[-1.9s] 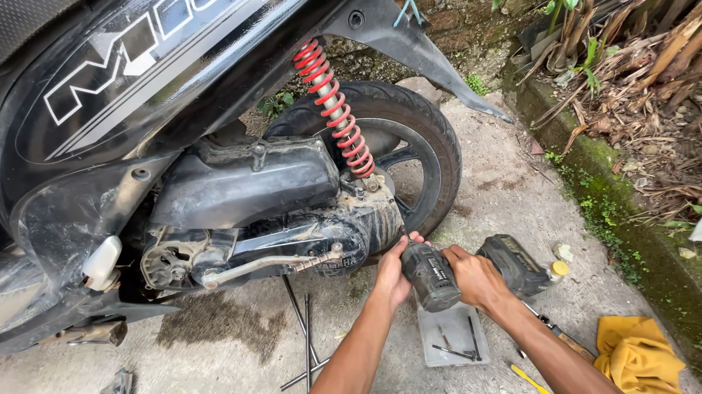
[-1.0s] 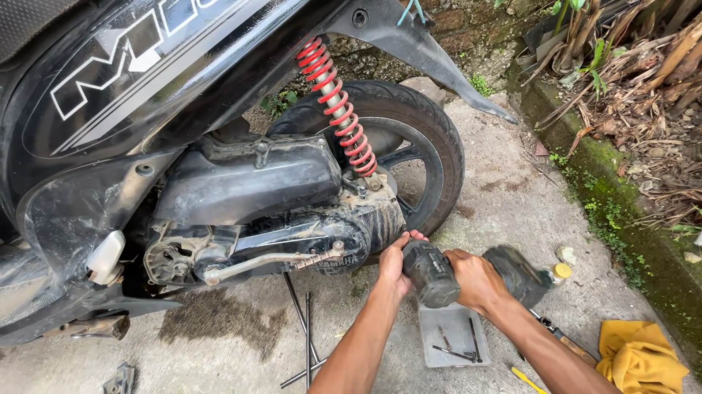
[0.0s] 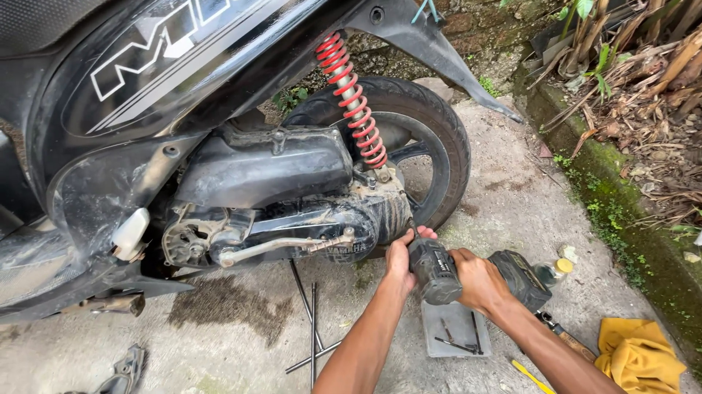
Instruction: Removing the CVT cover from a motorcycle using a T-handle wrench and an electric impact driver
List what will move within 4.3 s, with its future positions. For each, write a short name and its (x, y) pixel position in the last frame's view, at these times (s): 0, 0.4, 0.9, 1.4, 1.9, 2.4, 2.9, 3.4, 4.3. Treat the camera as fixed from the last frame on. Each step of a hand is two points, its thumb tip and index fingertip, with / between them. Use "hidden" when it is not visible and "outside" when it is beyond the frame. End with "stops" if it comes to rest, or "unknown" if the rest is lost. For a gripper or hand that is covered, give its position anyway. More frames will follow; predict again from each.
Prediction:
black cordless impact driver: (452, 274) (457, 277) (461, 289) (468, 312) (484, 333) (506, 338) (431, 335) (363, 292) (352, 234)
small dark cover bolt: hidden hidden (412, 225) (420, 241) (436, 251) (425, 318) hidden hidden hidden
left hand: (411, 233)/(424, 228) (413, 229)/(427, 227) (419, 242)/(429, 245) (417, 242)/(429, 244) (430, 251)/(442, 254) (427, 292)/(425, 291) (376, 257)/(387, 262) (304, 239)/(321, 234) (286, 212)/(302, 220)
right hand: (449, 283)/(451, 256) (451, 286)/(456, 258) (459, 298)/(457, 272) (466, 325)/(463, 286) (482, 349)/(479, 312) (494, 350)/(499, 328) (430, 354)/(431, 310) (375, 297)/(365, 264) (344, 242)/(347, 218)

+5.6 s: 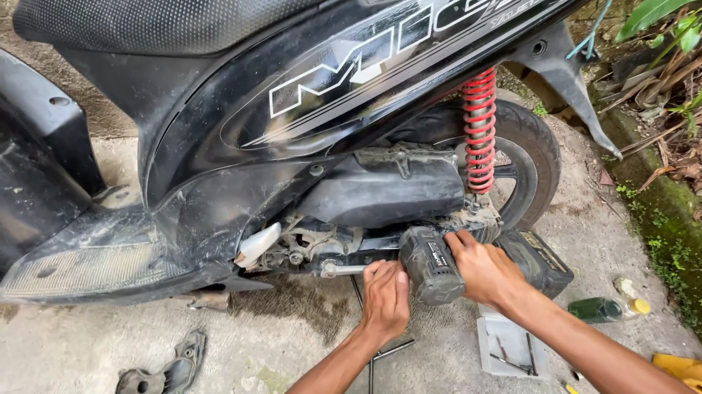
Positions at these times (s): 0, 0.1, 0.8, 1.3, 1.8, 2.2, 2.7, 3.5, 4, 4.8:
black cordless impact driver: (461, 265) (463, 265) (478, 256) (461, 262) (463, 261) (463, 263) (465, 261) (464, 266) (457, 266) (462, 263)
left hand: (400, 273)/(409, 257) (396, 273)/(399, 252) (414, 268)/(406, 241) (422, 255)/(406, 227) (421, 255)/(400, 230) (417, 252)/(407, 231) (412, 248)/(407, 230) (419, 250)/(409, 230) (427, 255)/(413, 233) (436, 249)/(414, 233)
right hand: (457, 272)/(453, 242) (457, 270)/(454, 242) (480, 255)/(459, 233) (458, 263)/(453, 241) (461, 262)/(459, 247) (462, 263)/(453, 235) (462, 266)/(456, 235) (459, 264)/(455, 246) (453, 275)/(454, 265) (460, 270)/(457, 244)

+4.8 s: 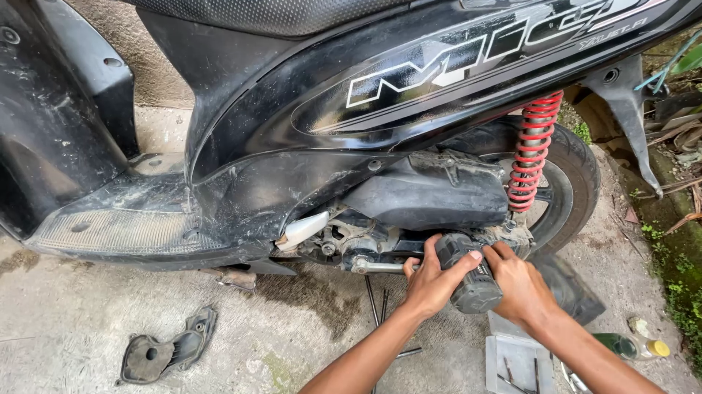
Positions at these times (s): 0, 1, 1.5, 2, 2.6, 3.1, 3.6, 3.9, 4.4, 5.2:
black cordless impact driver: (491, 278) (489, 294) (506, 373) (458, 343) (447, 363) (308, 355) (299, 339) (297, 349) (303, 346) (307, 347)
dark steel T-handle wrench: (375, 311) (375, 311) (375, 311) (375, 311) (375, 311) (375, 311) (375, 311) (375, 311) (375, 311) outside
dark steel T-handle wrench: (384, 309) (384, 309) (384, 309) (384, 309) (384, 309) (384, 309) (384, 309) (379, 355) (353, 369) outside
left hand: (474, 260)/(445, 241) (480, 270)/(444, 241) (445, 286)/(451, 277) (440, 281)/(433, 250) (416, 303)/(431, 298) (317, 314)/(323, 319) (311, 301)/(317, 304) (309, 310)/(316, 315) (315, 309)/(309, 289) (380, 323)/(376, 327)
right hand: (484, 285)/(485, 259) (480, 301)/(480, 273) (468, 375)/(467, 353) (427, 326)/(430, 329) (414, 367)/(416, 352) (312, 343)/(309, 316) (304, 353)/(309, 317) (371, 334)/(387, 359) (341, 343)/(345, 355) (411, 375)/(412, 365)

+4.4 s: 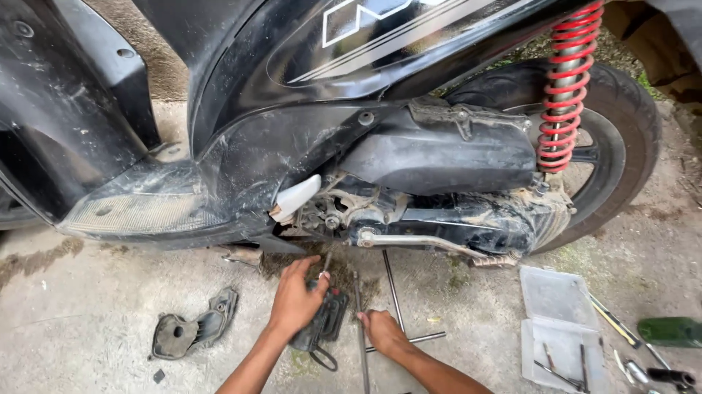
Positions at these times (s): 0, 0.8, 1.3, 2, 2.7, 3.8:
dark steel T-handle wrench: (395, 295) (413, 311) (482, 325) (487, 298) (490, 290) (479, 283)
dark steel T-handle wrench: (362, 337) (376, 358) stops
left hand: (326, 282)/(320, 263) (397, 293)/(395, 298) (456, 269)/(466, 272) (467, 220)/(480, 227) (468, 220)/(476, 224) (461, 218)/(474, 217)
right hand: (364, 317)/(369, 329) (436, 346)/(436, 336) outside/(639, 359) (641, 352)/(578, 385) (651, 335)/(604, 375) (623, 321)/(574, 364)

